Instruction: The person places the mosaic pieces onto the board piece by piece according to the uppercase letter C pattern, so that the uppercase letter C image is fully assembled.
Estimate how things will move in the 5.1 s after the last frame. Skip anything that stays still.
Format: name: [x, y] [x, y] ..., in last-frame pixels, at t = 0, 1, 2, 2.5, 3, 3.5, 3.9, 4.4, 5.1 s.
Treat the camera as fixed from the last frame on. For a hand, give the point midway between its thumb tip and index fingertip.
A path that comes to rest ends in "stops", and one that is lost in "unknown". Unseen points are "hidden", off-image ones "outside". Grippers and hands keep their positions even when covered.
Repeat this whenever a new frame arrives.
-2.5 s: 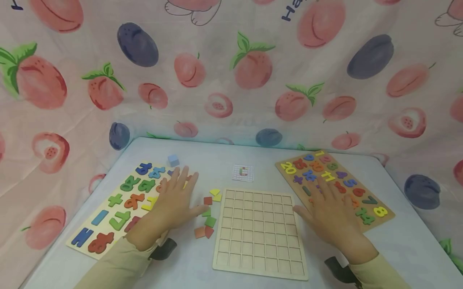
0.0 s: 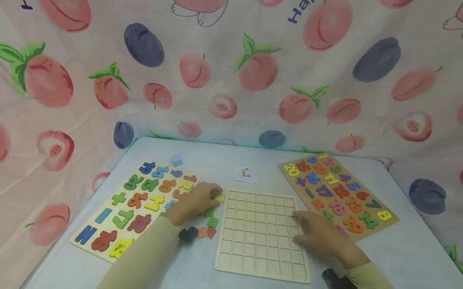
yellow quarter-circle mosaic piece: [220, 198] [221, 199] [224, 199] [228, 198] [230, 198] [238, 198] [244, 199] [248, 199] [248, 199]
left hand: [223, 197] [224, 198] [227, 198] [233, 198] [234, 198] [241, 198] [246, 198] [250, 197] [251, 198]
right hand: [293, 225] [293, 225] [292, 223] [290, 223] [288, 219] stops

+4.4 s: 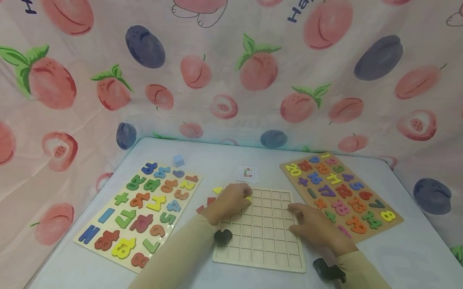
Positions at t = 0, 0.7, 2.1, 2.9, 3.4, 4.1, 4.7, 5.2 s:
red square mosaic piece: [211, 201] [211, 201] [211, 201] [211, 201] [212, 200] [221, 198] [238, 197] [248, 199]
left hand: [251, 198] [252, 198] [220, 194] [212, 199] [214, 199] [223, 197] [241, 196] [249, 197]

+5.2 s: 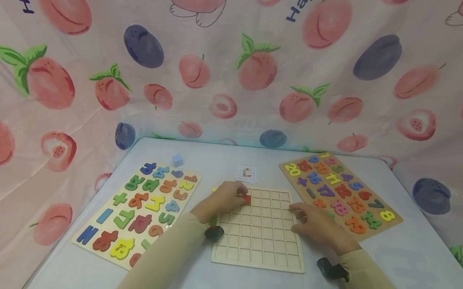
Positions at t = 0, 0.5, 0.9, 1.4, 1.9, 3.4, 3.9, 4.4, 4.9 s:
red square mosaic piece: [247, 199] [254, 200] stops
left hand: [248, 197] [256, 198] [258, 199] [258, 200] [257, 200] [231, 187] [218, 188] stops

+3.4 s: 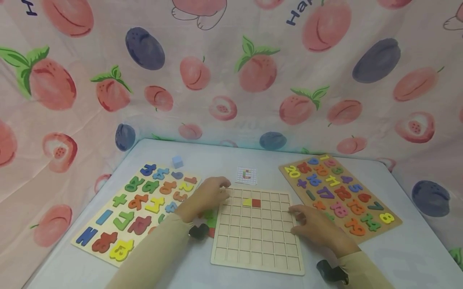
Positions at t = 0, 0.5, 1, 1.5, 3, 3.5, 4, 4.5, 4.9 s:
yellow quarter-circle mosaic piece: [216, 192] [216, 192] [216, 192] [216, 191] [216, 191] [231, 193] [246, 197] [255, 198] [259, 201]
left hand: [231, 189] [218, 189] [219, 190] [217, 190] [217, 189] [231, 191] [246, 195] [254, 196] [258, 198]

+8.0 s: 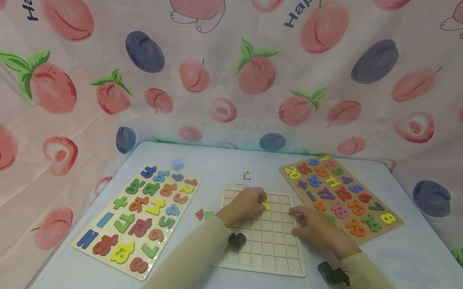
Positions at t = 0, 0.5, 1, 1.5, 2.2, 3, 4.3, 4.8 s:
green square mosaic piece: [209, 215] [209, 215] [209, 215] [209, 215] [209, 215] [209, 215] [214, 212] [225, 212]
left hand: [266, 203] [259, 200] [245, 197] [227, 198] [213, 202] [210, 210] [214, 210] [225, 211]

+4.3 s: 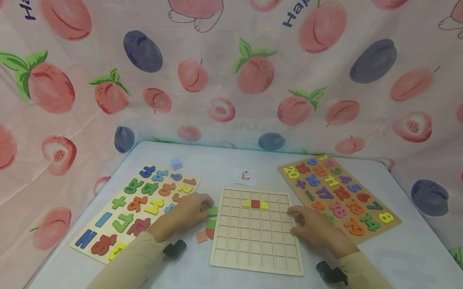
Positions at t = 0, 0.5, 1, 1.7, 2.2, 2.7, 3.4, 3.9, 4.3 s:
green square mosaic piece: [213, 211] [224, 211] [236, 212] [243, 211] stops
left hand: [213, 209] [224, 210] [237, 210] [245, 208] stops

